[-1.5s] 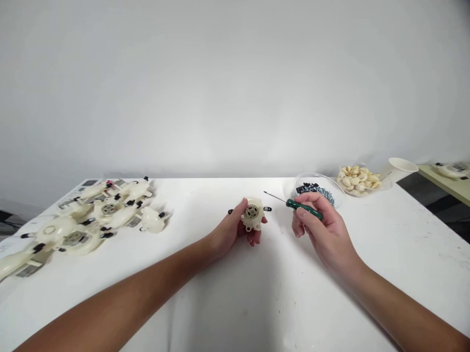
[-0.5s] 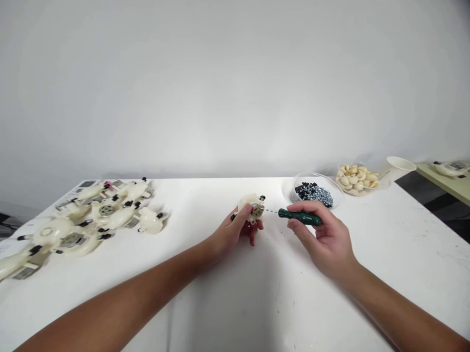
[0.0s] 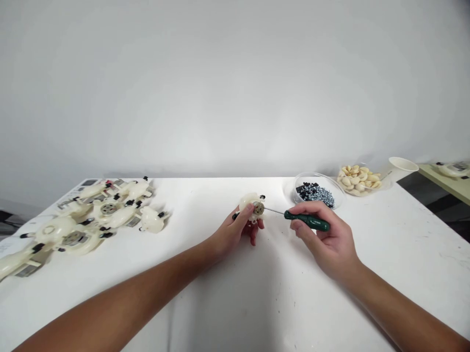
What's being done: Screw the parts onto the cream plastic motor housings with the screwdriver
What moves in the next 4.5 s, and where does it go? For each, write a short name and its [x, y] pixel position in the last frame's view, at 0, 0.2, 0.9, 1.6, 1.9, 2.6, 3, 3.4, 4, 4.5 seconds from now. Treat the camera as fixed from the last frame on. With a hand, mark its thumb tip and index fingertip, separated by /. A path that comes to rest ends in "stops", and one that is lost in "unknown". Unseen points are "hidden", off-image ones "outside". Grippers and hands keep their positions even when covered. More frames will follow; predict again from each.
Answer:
green-handled screwdriver: [297, 217] [295, 221] [295, 226] [295, 227] [295, 226] [293, 234] [295, 235] [294, 237] [291, 239] [295, 245]
left hand: [252, 205]/[262, 219] [254, 207]/[262, 220] [254, 206]/[262, 223] [257, 208]/[263, 220] [257, 208]/[263, 220] [254, 205]/[265, 223] [242, 196]/[263, 216] [246, 200]/[263, 221] [251, 206]/[253, 236] [244, 200]/[263, 223]
right hand: [293, 222]/[291, 216] [292, 227]/[289, 222] [291, 231]/[286, 227] [289, 231]/[282, 225] [288, 231]/[282, 223] [287, 239]/[278, 228] [287, 241]/[280, 228] [285, 244]/[278, 231] [285, 244]/[275, 235] [289, 249]/[281, 241]

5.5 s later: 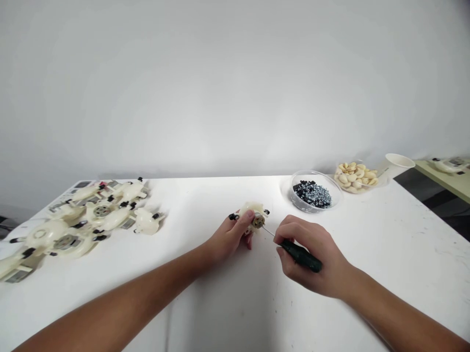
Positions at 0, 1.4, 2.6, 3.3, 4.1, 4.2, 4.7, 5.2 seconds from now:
green-handled screwdriver: [289, 247] [301, 221] [298, 224] [297, 222] [299, 224] [299, 224] [296, 227] [303, 212]
cream plastic motor housing: [253, 217] [249, 211] [249, 209] [250, 211] [252, 212] [252, 211] [257, 217] [250, 210]
left hand: [251, 210]/[250, 244] [245, 204]/[253, 232] [253, 208]/[257, 222] [255, 208]/[256, 226] [257, 212]/[258, 226] [257, 212]/[258, 228] [260, 215]/[260, 230] [249, 205]/[260, 222]
right hand: [286, 252]/[279, 250] [295, 219]/[295, 221] [294, 219]/[293, 221] [292, 219]/[290, 219] [294, 218]/[291, 221] [294, 219]/[291, 221] [291, 223]/[288, 228] [299, 208]/[297, 210]

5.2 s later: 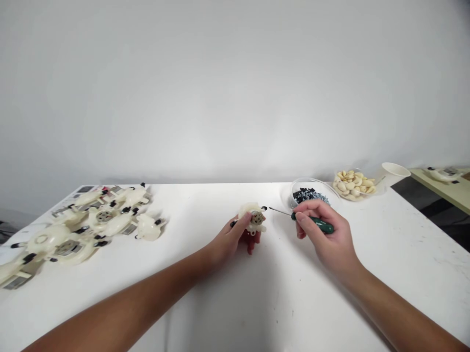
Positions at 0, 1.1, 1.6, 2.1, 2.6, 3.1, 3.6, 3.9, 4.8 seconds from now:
green-handled screwdriver: [303, 219] [402, 328] [424, 299] [441, 276] [373, 274] [371, 274] [372, 277] [328, 260] [281, 233]
cream plastic motor housing: [252, 217] [251, 215] [250, 214] [254, 218] [119, 253] [77, 212] [65, 228] [71, 216] [71, 216]
cream plastic motor housing: hidden outside [462, 287] [403, 256] [350, 260] [348, 260] [351, 264] [312, 258] [251, 215]
left hand: [250, 211]/[261, 229] [248, 210]/[263, 225] [251, 212]/[263, 225] [258, 222]/[263, 224] [110, 274]/[116, 251] [71, 221]/[56, 224] [60, 229]/[61, 217] [242, 291]/[242, 245] [245, 207]/[254, 214]
right hand: [299, 215]/[297, 218] [376, 318]/[393, 337] unknown

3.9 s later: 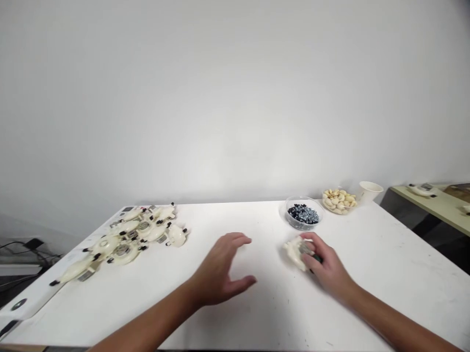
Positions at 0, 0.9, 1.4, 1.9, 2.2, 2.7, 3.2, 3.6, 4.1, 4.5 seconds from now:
green-handled screwdriver: [314, 256] [277, 235] [319, 201] [300, 209] [299, 209] [298, 208] stops
cream plastic motor housing: [300, 251] [253, 219] [248, 213] [247, 213] [248, 215] stops
left hand: [249, 275]/[248, 240] [250, 217]/[257, 222] [245, 207]/[256, 220] [245, 206]/[256, 220] [247, 207]/[259, 220] [248, 207]/[259, 220] [248, 208]/[259, 222] stops
right hand: [301, 252]/[299, 242] [270, 233]/[268, 218] [309, 199]/[309, 201] [302, 213]/[298, 212] [299, 212]/[296, 210] [297, 212]/[293, 209] [299, 214]/[299, 212] [296, 215]/[295, 209] [298, 216]/[297, 211] [298, 214]/[300, 213]

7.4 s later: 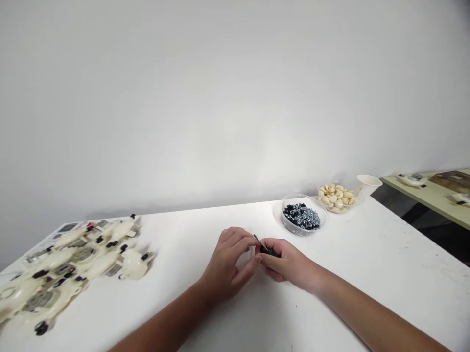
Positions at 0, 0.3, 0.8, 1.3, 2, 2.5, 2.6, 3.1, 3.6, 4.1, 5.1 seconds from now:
green-handled screwdriver: [267, 249] [269, 257] [275, 245] [280, 238] [281, 240] [280, 244] [279, 244] [279, 244] [280, 243] [280, 244] [279, 247]
cream plastic motor housing: [245, 256] [245, 258] [247, 251] [239, 234] stops
small black plastic part: hidden hidden hidden [267, 254] [260, 245] [261, 247] [260, 247] [259, 244] [261, 244] stops
left hand: [257, 257]/[262, 253] [260, 257]/[258, 257] [247, 246]/[253, 240] [266, 257]/[269, 255] [264, 252]/[264, 243] [264, 251]/[262, 248] [263, 251]/[262, 247] [261, 248]/[263, 242] stops
right hand: [255, 256]/[263, 261] [259, 264]/[261, 268] [262, 248]/[263, 255] [267, 240]/[267, 245] [268, 241]/[267, 243] [267, 244]/[266, 246] [267, 244]/[266, 246] [267, 245]/[267, 247] [266, 246]/[266, 246] [266, 249]/[267, 250] [265, 246]/[268, 260]

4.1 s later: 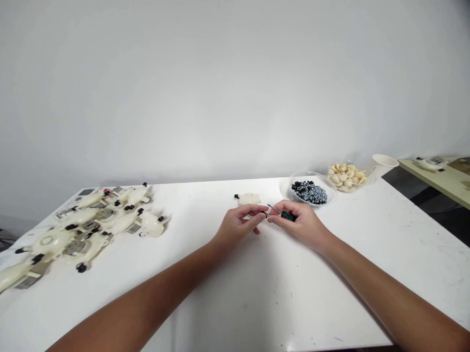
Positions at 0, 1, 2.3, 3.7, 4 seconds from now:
left hand: [265, 215]/[268, 210] [266, 216]/[268, 213] [267, 216]/[270, 214] [265, 217]/[267, 220] [269, 223]/[269, 220]
right hand: [270, 217]/[271, 218] [270, 215]/[271, 227] [270, 222]/[274, 230] [269, 216]/[268, 225] [268, 217]/[272, 232]

